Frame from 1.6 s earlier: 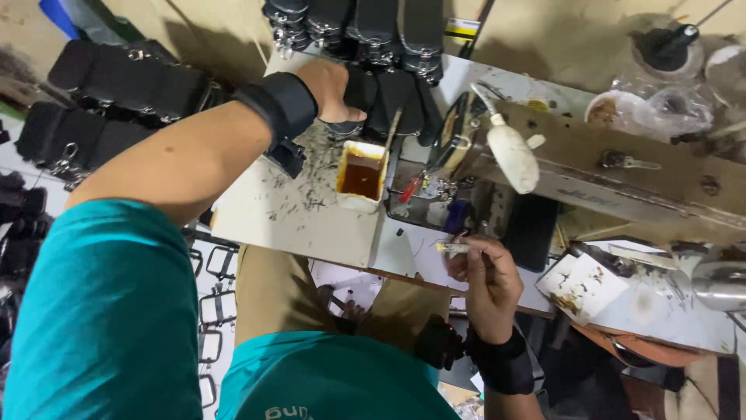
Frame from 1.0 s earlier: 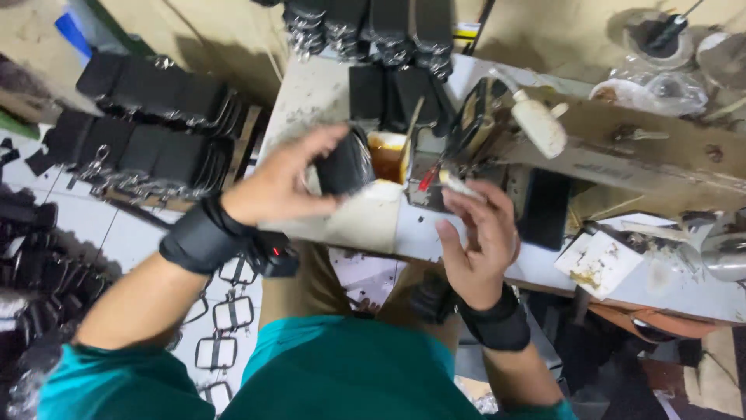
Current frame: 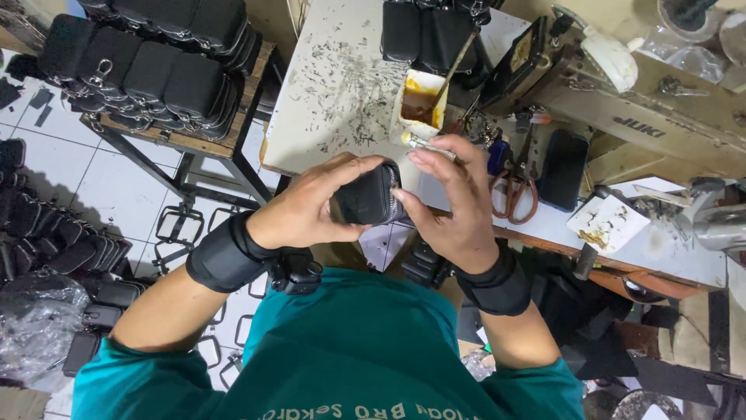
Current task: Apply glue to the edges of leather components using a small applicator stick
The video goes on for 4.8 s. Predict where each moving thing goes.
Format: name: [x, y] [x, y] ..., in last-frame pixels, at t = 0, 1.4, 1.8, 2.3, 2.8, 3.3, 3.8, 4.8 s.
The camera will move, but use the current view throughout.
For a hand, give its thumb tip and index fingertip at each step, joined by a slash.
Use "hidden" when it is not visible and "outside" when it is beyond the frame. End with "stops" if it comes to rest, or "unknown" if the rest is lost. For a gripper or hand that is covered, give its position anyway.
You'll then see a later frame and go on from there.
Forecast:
black zippered leather pouch with white lining: [368, 195] [373, 183] [380, 172] [375, 177] [382, 186] [373, 181] [378, 167] [370, 175]
small white glue applicator stick: [423, 144] [408, 139] [411, 129] [424, 126] [408, 123] [420, 133] [442, 123] [418, 138]
left hand: [364, 228]/[386, 157] [385, 212]/[375, 148] [376, 191]/[369, 132] [362, 161]/[374, 137] [371, 167]/[383, 162] [352, 143]/[356, 137] [349, 145]/[338, 142] [347, 153]/[344, 147]
right hand: [397, 189]/[419, 147] [400, 183]/[412, 146] [402, 169]/[414, 134] [420, 154]/[435, 127] [393, 157]/[413, 121] [416, 153]/[427, 127] [427, 136]/[431, 134] [430, 143]/[426, 165]

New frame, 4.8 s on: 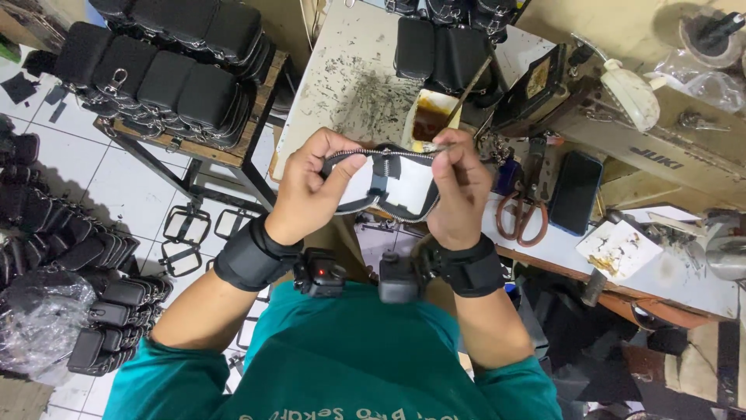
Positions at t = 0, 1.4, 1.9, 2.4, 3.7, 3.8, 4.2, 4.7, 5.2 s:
black zippered leather pouch with white lining: [382, 182] [393, 191] [388, 197] [385, 197] [369, 120] [370, 124] [366, 131] [362, 173] [359, 168]
small white glue applicator stick: [431, 147] [424, 136] [461, 139] [453, 134] [470, 137] [467, 138] [471, 141] [477, 146] [469, 147]
left hand: [361, 160]/[358, 154] [380, 178]/[380, 174] [360, 167]/[356, 164] [351, 143]/[352, 144] [344, 138]/[341, 119] [348, 134]/[342, 134] [346, 148]/[349, 136] [336, 180]/[348, 166] [332, 198]/[344, 200]
right hand: [442, 153]/[438, 174] [403, 167]/[410, 146] [449, 165]/[451, 148] [448, 156]/[449, 139] [434, 145]/[446, 144] [437, 144]/[443, 147] [447, 151]/[440, 165] [448, 170]/[454, 144] [440, 170]/[449, 145]

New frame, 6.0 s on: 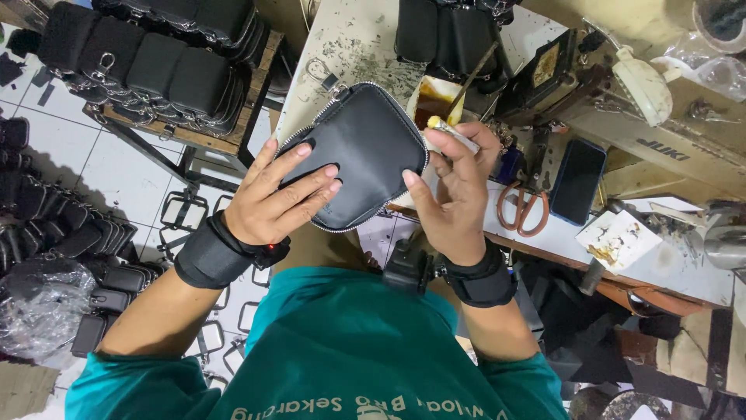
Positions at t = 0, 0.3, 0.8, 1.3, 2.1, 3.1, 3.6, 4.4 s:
black zippered leather pouch with white lining: [356, 157] [355, 155] [351, 154] [349, 153] [350, 152] [341, 156] [369, 164] [367, 180]
small white glue applicator stick: [455, 134] [454, 132] [445, 129] [442, 127] [441, 129] [467, 132] [458, 123] [418, 128]
left hand: [329, 184]/[341, 187] [329, 182]/[340, 183] [325, 182]/[337, 181] [321, 183]/[335, 178] [317, 186]/[335, 177] [303, 164]/[317, 151] [342, 176]/[360, 163] [365, 203]/[379, 175]
right hand: [412, 172]/[437, 132] [415, 171]/[438, 132] [408, 170]/[431, 131] [405, 169]/[428, 130] [401, 170]/[425, 130] [432, 157]/[444, 124] [385, 170]/[443, 115] [378, 186]/[427, 121]

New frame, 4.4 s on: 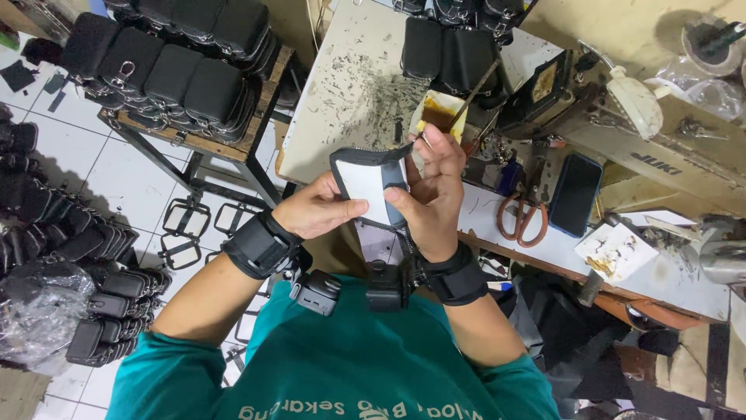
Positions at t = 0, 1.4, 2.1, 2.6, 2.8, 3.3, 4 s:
black zippered leather pouch with white lining: [373, 186] [334, 140] [333, 152] [341, 157] [334, 156] stops
small white glue applicator stick: [423, 138] [452, 120] [450, 127] [418, 173] [392, 181] hidden hidden
left hand: [369, 208]/[384, 182] [315, 151]/[312, 145] [318, 155]/[323, 154] [320, 158]/[312, 162] [314, 157]/[317, 157] stops
right hand: [384, 191]/[431, 132] [460, 119]/[454, 109] [464, 117]/[455, 111] [430, 164]/[427, 157] [401, 180]/[400, 173] [382, 180]/[387, 187] [388, 182]/[376, 171]

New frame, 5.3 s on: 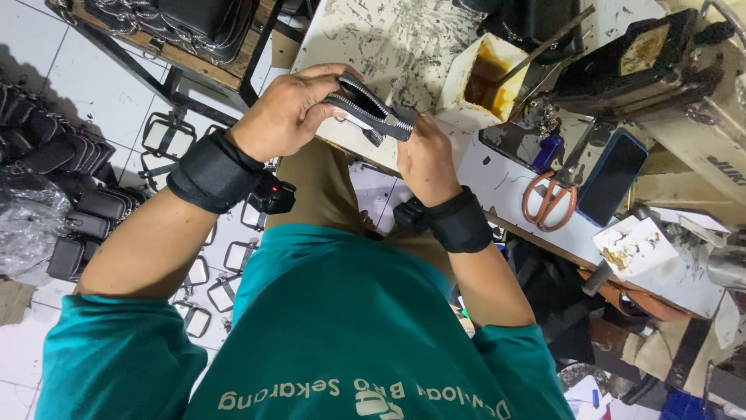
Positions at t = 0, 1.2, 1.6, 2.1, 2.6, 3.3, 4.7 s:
black zippered leather pouch with white lining: [364, 108] [336, 86] [359, 90] [382, 97] [385, 105] [391, 105] [389, 137]
small white glue applicator stick: hidden [492, 76] [507, 95] [390, 143] [405, 151] [397, 165] [554, 85]
left hand: [341, 109]/[349, 100] [300, 49]/[325, 69] [329, 50]/[353, 70] [358, 52]/[378, 83] [365, 63]/[384, 96] [382, 53]/[402, 92] [383, 95]/[392, 97]
right hand: [407, 137]/[408, 141] [501, 67]/[503, 63] [522, 81]/[525, 69] [411, 151]/[394, 150] [431, 160]/[413, 161] [426, 172]/[399, 172] [578, 107]/[572, 91]

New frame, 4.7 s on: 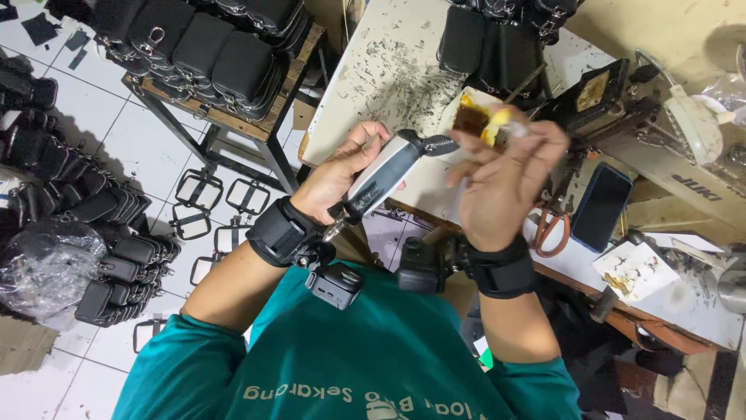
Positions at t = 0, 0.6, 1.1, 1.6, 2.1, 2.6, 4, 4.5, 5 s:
black zippered leather pouch with white lining: [385, 174] [389, 155] [376, 149] [353, 133] [356, 144] [352, 147] [357, 145] stops
small white glue applicator stick: [511, 125] [500, 115] [486, 122] [504, 113] [477, 119] [463, 153] [380, 163] [380, 167] [380, 171]
left hand: [378, 140]/[387, 142] [357, 254]/[382, 112] [393, 240]/[371, 109] [346, 154]/[341, 113] [347, 166]/[344, 121] [344, 163]/[335, 121] [346, 160]/[336, 124] stops
right hand: [531, 140]/[526, 128] [517, 134]/[504, 131] [502, 141]/[489, 138] [518, 107]/[521, 100] [484, 112]/[481, 108] [471, 147]/[470, 141] [400, 168]/[387, 163] [397, 162]/[391, 160] [397, 173]/[383, 166]

